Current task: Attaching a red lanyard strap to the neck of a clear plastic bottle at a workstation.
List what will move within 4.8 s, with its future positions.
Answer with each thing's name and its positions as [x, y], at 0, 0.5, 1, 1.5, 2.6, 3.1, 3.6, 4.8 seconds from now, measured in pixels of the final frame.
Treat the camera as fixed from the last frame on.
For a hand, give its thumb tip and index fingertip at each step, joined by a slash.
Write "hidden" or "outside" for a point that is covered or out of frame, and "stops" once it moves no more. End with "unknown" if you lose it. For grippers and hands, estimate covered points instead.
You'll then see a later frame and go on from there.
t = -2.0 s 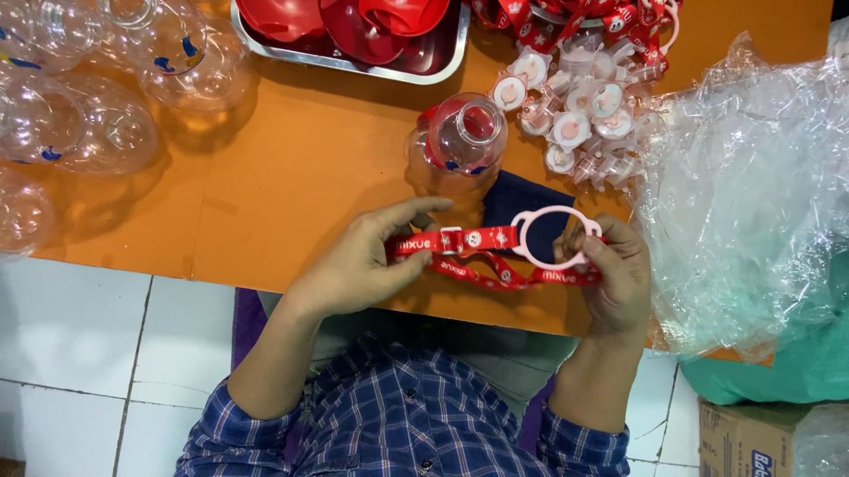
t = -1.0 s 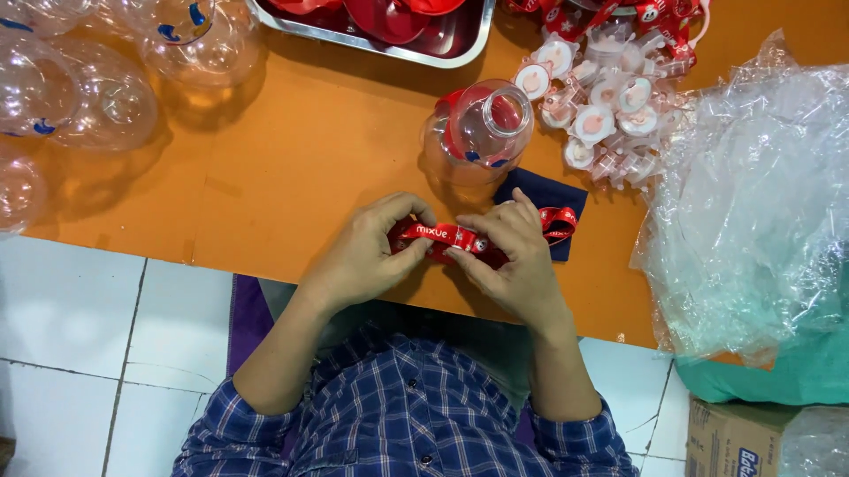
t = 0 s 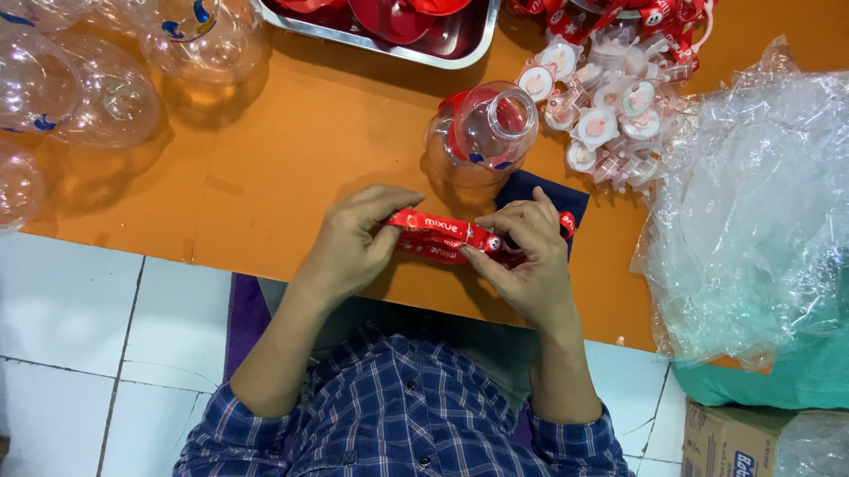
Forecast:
red lanyard with pink ring: [454, 238] [446, 240] [426, 238] [438, 247] [466, 257] [433, 247] [468, 313] [476, 232]
left hand: [397, 222]/[422, 202] [409, 232]/[423, 206] [371, 232]/[388, 192] [449, 249]/[442, 250] [348, 224]/[367, 227] [349, 220]/[372, 216] [471, 326]/[485, 329] [321, 211]/[351, 168]
right hand: [461, 250]/[477, 224] [454, 253]/[468, 225] [458, 253]/[469, 227] [445, 268]/[453, 233] [584, 242]/[572, 276] [535, 254]/[533, 287] [468, 287]/[453, 260] [633, 237]/[615, 245]

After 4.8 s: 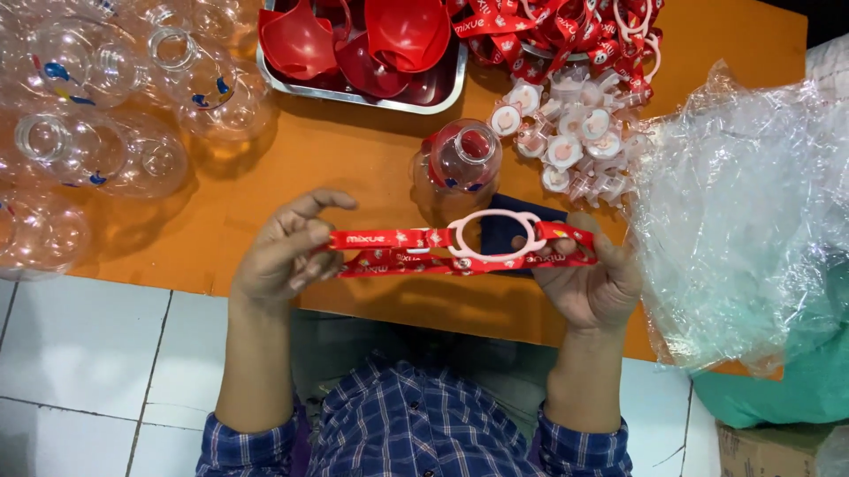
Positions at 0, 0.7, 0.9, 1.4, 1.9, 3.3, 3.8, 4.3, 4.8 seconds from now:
red lanyard with pink ring: [458, 246] [438, 246] [419, 249] [390, 285] [412, 305] [425, 263] [425, 293] [441, 316] [469, 311]
left hand: [323, 237]/[348, 200] [309, 230]/[323, 201] [285, 223]/[295, 193] [330, 268]/[373, 244] [372, 266]/[429, 229] [264, 229]/[314, 196] [423, 301]/[418, 229] [474, 303]/[470, 304] [486, 287]/[494, 281]
right hand: [599, 242]/[586, 251] [557, 247]/[560, 260] [554, 259]/[528, 218] [464, 277]/[447, 253] [452, 314]/[446, 321] [557, 243]/[540, 262] [470, 277]/[460, 296] [487, 302]/[458, 294] [490, 316]/[501, 259]

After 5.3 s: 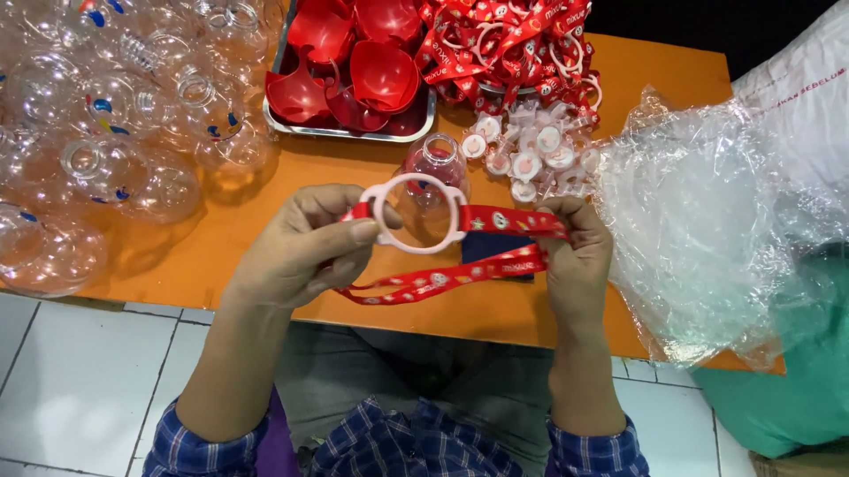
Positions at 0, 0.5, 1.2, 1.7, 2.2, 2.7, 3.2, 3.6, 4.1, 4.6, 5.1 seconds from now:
red lanyard with pink ring: [454, 238] [442, 257] [469, 275] [433, 284] [430, 264] [433, 271] [463, 271] [475, 279] [486, 291] stops
left hand: [374, 226]/[390, 219] [444, 247]/[475, 226] [363, 275]/[396, 260] [324, 287]/[323, 295] [306, 280]/[330, 278] [344, 267]/[357, 272] [480, 301]/[480, 240] [471, 299]/[483, 246] [480, 314]/[495, 260] [480, 298]/[496, 271] [497, 296]/[499, 273]
right hand: [538, 216]/[542, 211] [443, 287]/[462, 225] [604, 239]/[600, 288] [543, 271]/[543, 294] [559, 245]/[551, 261] [534, 247]/[529, 259] [498, 246]/[488, 263] [502, 253]/[474, 284] [498, 276]/[479, 282] [487, 272]/[469, 277] [485, 273]/[468, 278]

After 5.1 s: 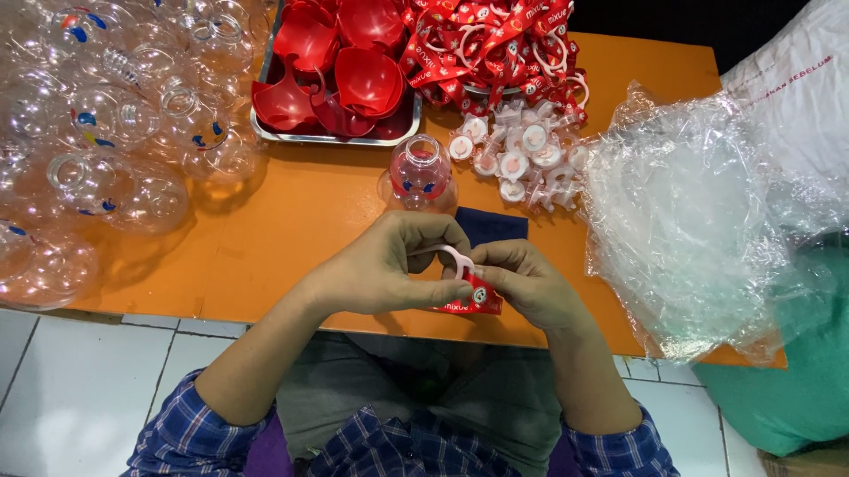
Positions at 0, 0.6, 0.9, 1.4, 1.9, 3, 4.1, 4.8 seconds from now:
red lanyard with pink ring: [467, 288] [444, 283] [450, 287] [449, 274] [443, 272] [479, 280] [455, 251] [442, 259]
left hand: [476, 291]/[479, 269] [468, 261]/[472, 255] [459, 250]/[468, 250] [469, 254]/[485, 223] [469, 242]/[483, 207] [456, 244]/[460, 248] [320, 250]/[326, 272] [408, 240]/[432, 207]
right hand: [470, 271]/[454, 276] [484, 262]/[463, 290] [476, 262]/[452, 276] [479, 264]/[465, 241] [507, 256]/[481, 244] [519, 236]/[510, 254] [607, 206]/[587, 229] [470, 211]/[466, 233]

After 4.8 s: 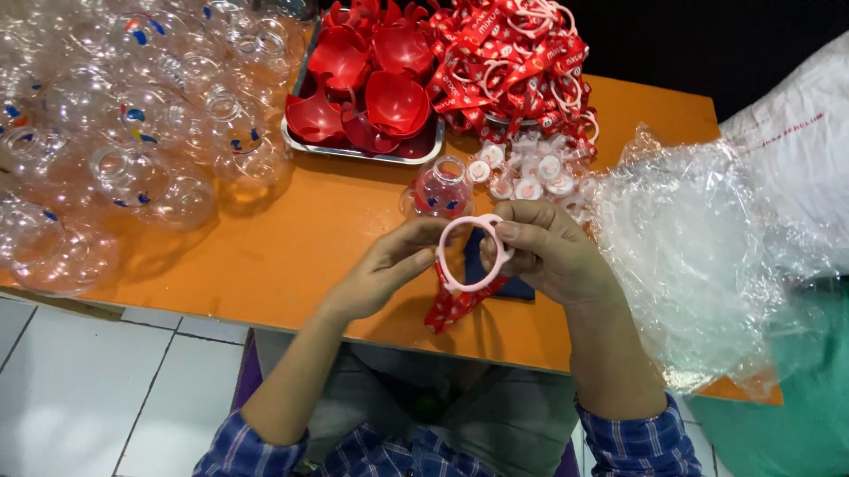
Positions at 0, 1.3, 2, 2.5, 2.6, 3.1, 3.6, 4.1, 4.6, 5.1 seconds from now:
red lanyard with pink ring: [467, 272] [445, 227] [437, 237] [435, 240] [436, 241] [431, 242] [431, 246] [431, 251] [434, 253] [441, 255]
left hand: [436, 252]/[458, 223] [433, 152]/[428, 161] [412, 158]/[409, 170] [410, 170]/[408, 180] [410, 171]/[407, 183] [406, 179]/[402, 186] [404, 182]/[395, 185] [403, 166]/[405, 185] [407, 177]/[402, 187] [417, 175]/[411, 189]
right hand: [498, 228]/[492, 248] [468, 167]/[469, 189] [472, 173]/[473, 193] [470, 187]/[473, 204] [470, 191]/[471, 206] [470, 186]/[473, 205] [470, 189]/[478, 204] [471, 179]/[466, 202] [469, 190]/[466, 204] [472, 184]/[469, 197]

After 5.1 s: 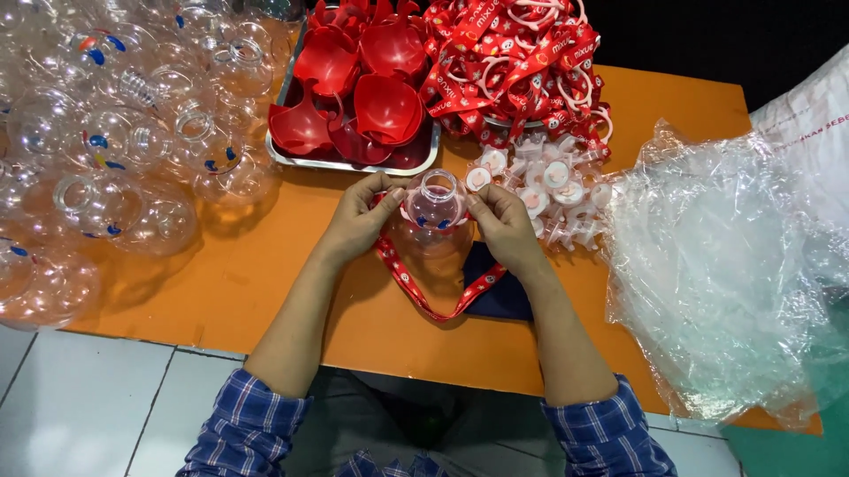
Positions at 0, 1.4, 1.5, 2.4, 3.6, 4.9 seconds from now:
red lanyard with pink ring: [438, 278] [438, 278] [438, 277] [438, 280] [448, 261] [432, 271]
clear plastic bottle with red trim: [435, 209] [435, 215] [436, 216] [433, 219] [452, 196] [442, 211]
left hand: [408, 193]/[402, 208] [404, 182]/[400, 212] [410, 185]/[400, 217] [397, 180]/[399, 211] [475, 226]/[451, 166] [465, 251]/[447, 179]
right hand: [471, 198]/[468, 212] [473, 197]/[475, 219] [470, 201]/[474, 222] [461, 198]/[462, 216] [532, 190]/[566, 144] [454, 203]/[443, 168]

